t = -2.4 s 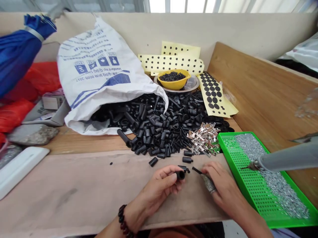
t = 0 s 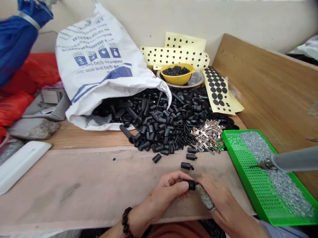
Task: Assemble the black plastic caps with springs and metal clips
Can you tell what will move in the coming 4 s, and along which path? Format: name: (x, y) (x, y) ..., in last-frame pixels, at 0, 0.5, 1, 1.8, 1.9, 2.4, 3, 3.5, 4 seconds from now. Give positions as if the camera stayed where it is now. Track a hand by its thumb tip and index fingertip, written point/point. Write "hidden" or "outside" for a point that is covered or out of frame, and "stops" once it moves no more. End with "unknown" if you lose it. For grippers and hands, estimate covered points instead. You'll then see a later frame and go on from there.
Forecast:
black plastic cap: (189, 185) (187, 182) (187, 183) (183, 178) stops
black plastic cap: (157, 158) (157, 158) (157, 158) (157, 158) (157, 158) (157, 158) (157, 157) (171, 163) (175, 161)
left hand: (191, 184)/(194, 183) (190, 184)/(194, 182) (190, 183)/(194, 185) (184, 168)/(187, 167) (183, 154)/(185, 160) (187, 142)/(186, 145) (161, 159)/(160, 157) (170, 165)/(176, 159) (177, 161)/(175, 155)
right hand: (210, 194)/(197, 194) (203, 191)/(194, 193) (201, 191)/(194, 194) (211, 160)/(197, 151) (211, 156)/(199, 147) (212, 156)/(200, 145) (206, 157)/(197, 156) (195, 176)/(181, 171) (202, 178)/(189, 169)

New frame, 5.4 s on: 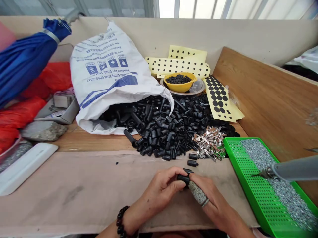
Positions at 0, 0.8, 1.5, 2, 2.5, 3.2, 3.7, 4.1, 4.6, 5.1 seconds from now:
black plastic cap: (183, 179) (178, 177) (176, 177) (177, 182) (175, 178) (189, 182) (200, 185) stops
left hand: (185, 182)/(189, 178) (179, 178)/(184, 178) (178, 181)/(184, 175) (178, 185)/(185, 182) (176, 181)/(182, 179) (204, 187)/(204, 186) (174, 158)/(179, 155) (182, 151)/(188, 147) (176, 156)/(183, 150) (165, 158)/(166, 157)
right hand: (195, 186)/(184, 190) (193, 185)/(183, 186) (194, 183)/(184, 181) (195, 191)/(185, 191) (199, 183)/(188, 179) (207, 162)/(199, 157) (186, 153)/(183, 153) (188, 149)/(187, 152) (191, 162)/(181, 161) (195, 162)/(187, 163)

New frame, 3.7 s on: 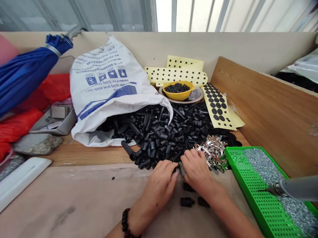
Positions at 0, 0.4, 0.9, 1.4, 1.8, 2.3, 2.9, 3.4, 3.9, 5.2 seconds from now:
black plastic cap: hidden hidden hidden hidden (168, 173) (175, 181) (181, 187) (182, 191) (201, 188) (203, 195)
black spring stem: hidden hidden (180, 167) (183, 170) (181, 175) (184, 183) hidden hidden hidden hidden
left hand: (174, 173)/(180, 169) (182, 164)/(188, 160) (176, 171)/(183, 163) (165, 172)/(166, 171) (167, 175)/(167, 171) (175, 184)/(178, 181) (181, 193)/(186, 189) (184, 193)/(189, 195) (205, 191)/(206, 191) (188, 161)/(191, 159)
right hand: (186, 165)/(183, 165) (188, 162)/(187, 165) (192, 176)/(182, 175) (197, 176)/(189, 178) (198, 183)/(188, 185) (199, 192)/(189, 193) (197, 194)/(190, 201) (198, 197)/(191, 207) (220, 199)/(206, 195) (203, 163)/(198, 162)

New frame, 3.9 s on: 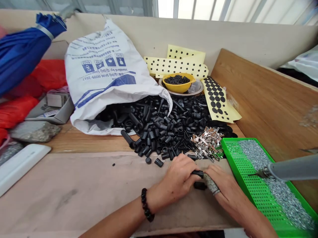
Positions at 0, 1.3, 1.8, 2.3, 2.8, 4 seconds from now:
black plastic cap: hidden hidden hidden (166, 163) (175, 160) (184, 171)
left hand: (201, 175)/(202, 175) (186, 150)/(189, 148) (181, 156)/(181, 154) (168, 167)/(169, 164) (178, 159)/(178, 152) (186, 176)/(188, 170)
right hand: (214, 183)/(201, 179) (200, 152)/(196, 151) (198, 156)/(192, 159) (197, 171)/(187, 171) (197, 175)/(185, 171) (194, 175)/(194, 186)

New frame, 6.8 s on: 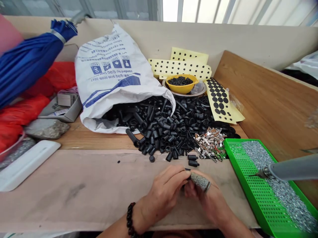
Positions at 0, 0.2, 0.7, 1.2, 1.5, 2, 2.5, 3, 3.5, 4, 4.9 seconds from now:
black plastic cap: hidden (186, 175) (183, 176) (182, 178) (183, 178) (184, 176) (183, 171) (182, 168) (184, 169) (184, 173) (180, 180)
left hand: (182, 182)/(193, 176) (184, 179)/(192, 174) (184, 171)/(187, 174) (183, 169)/(186, 176) (184, 169)/(187, 177) (185, 178)/(190, 177) (184, 174)/(189, 169) (184, 171)/(187, 165) (184, 170)/(188, 166) (184, 173)/(189, 173) (181, 181)/(184, 182)
right hand: (192, 174)/(192, 189) (191, 178)/(190, 188) (192, 185)/(186, 185) (193, 189)/(187, 189) (193, 188)/(187, 189) (192, 180)/(192, 190) (193, 176)/(192, 186) (193, 176)/(188, 181) (195, 175)/(190, 183) (196, 179)/(190, 186) (196, 156)/(188, 153)

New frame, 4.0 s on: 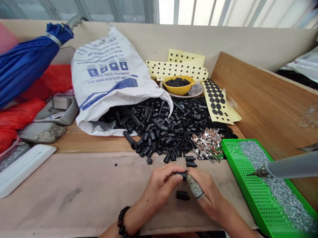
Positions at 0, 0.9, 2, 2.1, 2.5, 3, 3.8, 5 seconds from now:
black plastic cap: (181, 175) (178, 182) (178, 187) stops
black plastic cap: hidden hidden (170, 155) (170, 156) (177, 151) (183, 160) (184, 167) (183, 170)
left hand: (181, 175)/(186, 174) (179, 183)/(182, 184) (168, 155)/(171, 150) (171, 153)/(172, 150) (175, 150)/(175, 149) (182, 156)/(184, 157) (183, 168)/(190, 166) (184, 169)/(190, 168)
right hand: (193, 181)/(187, 188) (194, 157)/(186, 154) (189, 151)/(181, 147) (189, 147)/(181, 141) (188, 150)/(184, 145) (195, 164)/(188, 165) (192, 171)/(194, 181) (192, 174)/(188, 182)

